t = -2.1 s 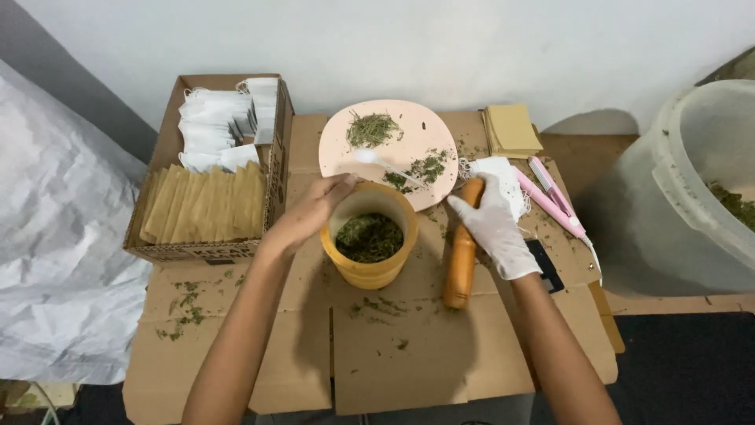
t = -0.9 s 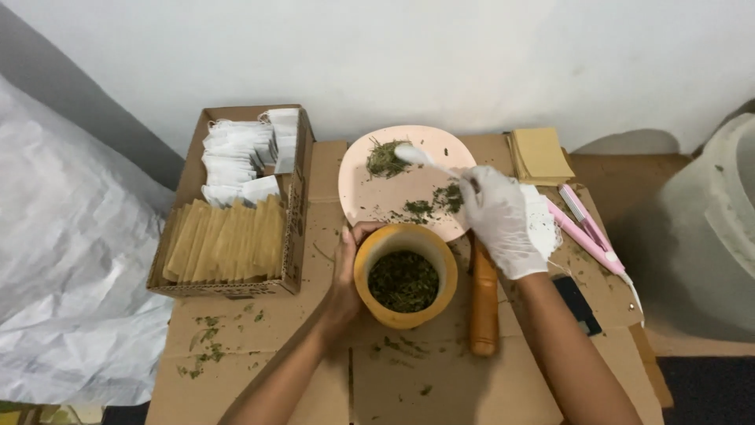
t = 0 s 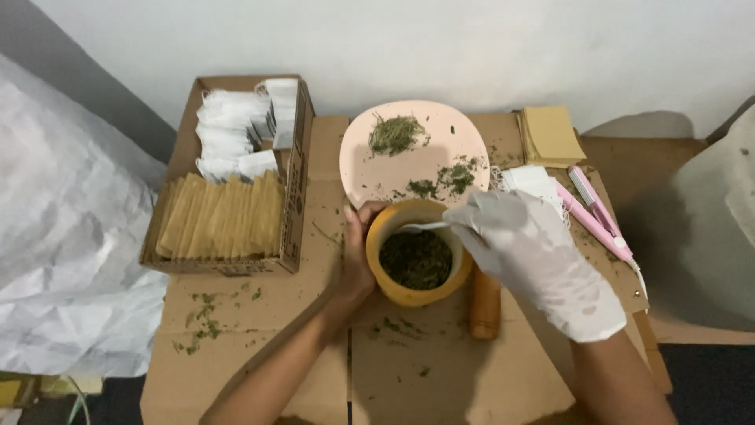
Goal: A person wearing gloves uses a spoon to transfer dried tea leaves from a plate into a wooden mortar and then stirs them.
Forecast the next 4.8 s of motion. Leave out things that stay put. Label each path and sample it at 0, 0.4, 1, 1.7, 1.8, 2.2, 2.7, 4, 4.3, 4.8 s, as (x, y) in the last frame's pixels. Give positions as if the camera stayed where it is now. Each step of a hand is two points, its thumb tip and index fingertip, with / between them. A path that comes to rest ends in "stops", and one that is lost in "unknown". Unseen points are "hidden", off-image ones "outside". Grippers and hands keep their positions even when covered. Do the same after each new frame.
white plastic spoon: (434, 226) (429, 236) (432, 245) (431, 244) (430, 256) (424, 247) (428, 246) (480, 184) (494, 180) (439, 268)
right hand: (449, 225)/(457, 226) (453, 218)/(465, 227) (455, 226)/(446, 235) (449, 228)/(437, 231) (449, 233)/(437, 230) (427, 216)/(425, 229) (439, 207)/(431, 218) (502, 162)/(487, 172) (538, 163)/(515, 165) (441, 247)/(448, 263)

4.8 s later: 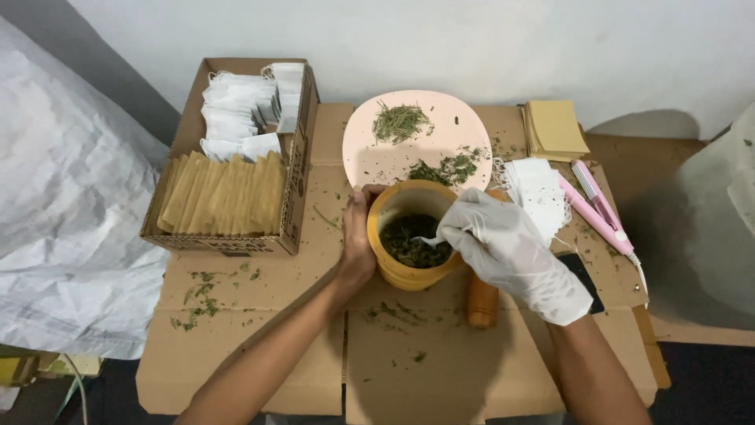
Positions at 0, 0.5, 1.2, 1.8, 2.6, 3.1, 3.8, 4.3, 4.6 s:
white plastic spoon: (435, 240) (442, 223) (461, 198) (494, 163) (430, 227) (437, 229) (441, 222) (454, 210) (468, 193)
right hand: (439, 226)/(446, 243) (457, 195)/(443, 213) (491, 161)/(467, 182) (536, 143)/(515, 155) (442, 232)/(448, 239) (458, 198)/(443, 221) (461, 192)/(445, 215) (490, 166)/(466, 186) (510, 159)/(482, 182)

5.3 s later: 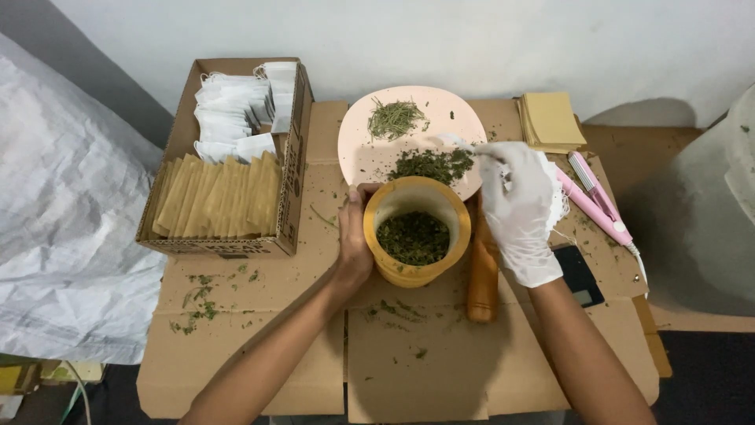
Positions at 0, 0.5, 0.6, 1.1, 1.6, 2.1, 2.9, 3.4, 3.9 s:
white plastic spoon: (467, 146) (429, 218) (420, 234) (436, 222) (442, 215) (447, 206) (487, 156) (450, 187) (433, 218)
left hand: (342, 192)/(391, 191) (346, 192)/(394, 194) (343, 191)/(392, 194) (356, 187)/(397, 179) (378, 203)/(380, 159) (369, 192)/(379, 157) stops
right hand: (488, 154)/(474, 153) (444, 224)/(450, 231) (434, 229)/(437, 239) (456, 194)/(445, 210) (464, 184)/(452, 198) (472, 170)/(458, 185) (520, 150)/(501, 153) (507, 200)/(479, 201) (451, 213)/(460, 219)

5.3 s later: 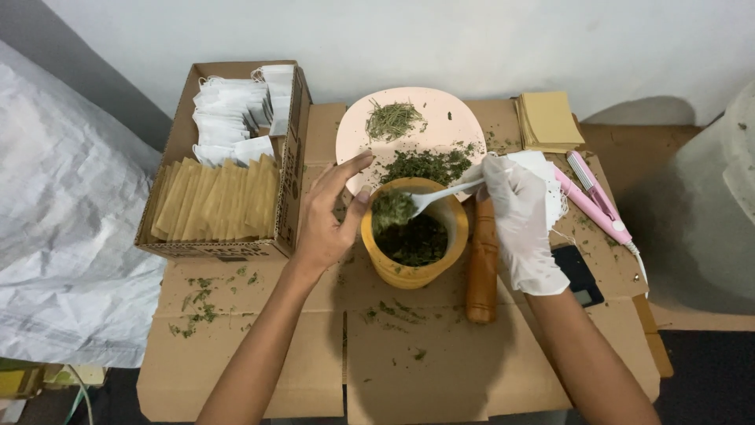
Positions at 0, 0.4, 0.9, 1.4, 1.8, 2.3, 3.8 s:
white plastic spoon: (446, 192) (477, 157) (478, 164) (412, 230) (414, 232) (427, 228) (456, 153)
right hand: (487, 152)/(463, 174) (527, 143)/(500, 150) (549, 151)/(516, 154) (429, 226)/(429, 226) (432, 222)/(437, 231) (436, 201)/(432, 216) (467, 165)/(465, 157)

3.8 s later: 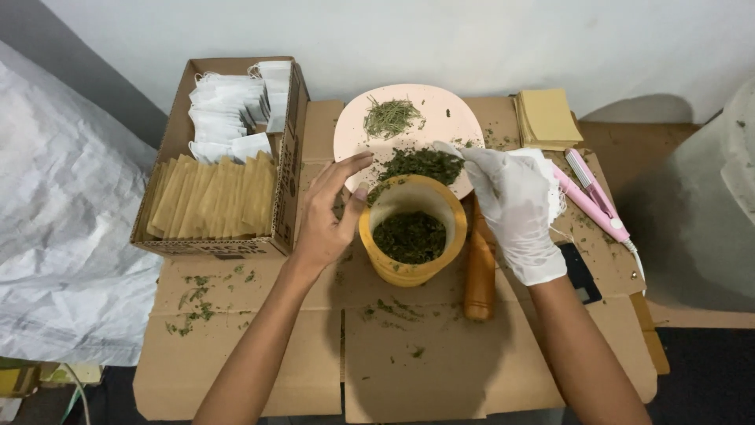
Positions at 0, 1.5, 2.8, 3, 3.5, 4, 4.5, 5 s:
white plastic spoon: (455, 150) (426, 209) (411, 217) (411, 210) (433, 191) (473, 147) (459, 144) (419, 212)
left hand: (365, 185)/(375, 158) (367, 185)/(377, 160) (392, 302)/(401, 172) (394, 294)/(398, 180) (395, 293)/(394, 179) (393, 281)/(391, 174) (389, 285)/(392, 174) (390, 298)/(388, 170)
right hand: (467, 162)/(465, 154) (441, 232)/(443, 222) (405, 176)/(409, 204) (398, 167)/(405, 202) (451, 147)/(436, 178) (503, 105)/(487, 132) (469, 146)/(464, 145) (436, 216)/(440, 204)

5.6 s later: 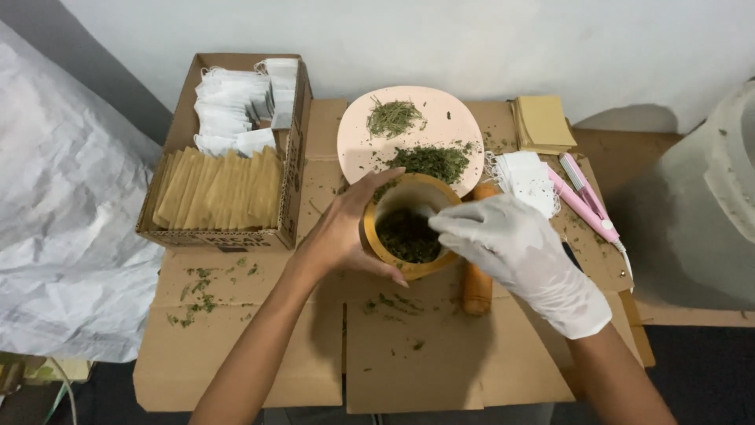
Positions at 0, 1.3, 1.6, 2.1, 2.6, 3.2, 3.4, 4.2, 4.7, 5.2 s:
white plastic spoon: (429, 217) (435, 227) (433, 217) (442, 206) (486, 157) (476, 146) (452, 191) (423, 228) (427, 220) (418, 215)
left hand: (404, 287)/(399, 173) (409, 291)/(405, 178) (405, 290)/(402, 178) (377, 247)/(402, 173) (374, 219)/(395, 167) (374, 223)/(396, 166) (386, 261)/(397, 169) (401, 286)/(397, 164) stops
right hand: (442, 245)/(433, 224) (443, 200)/(436, 226) (451, 191)/(435, 211) (469, 181)/(452, 197) (522, 132)/(505, 151) (504, 156)/(497, 148) (505, 179)/(484, 197) (445, 229)/(453, 239) (432, 197)/(442, 226) (424, 180)/(422, 207)

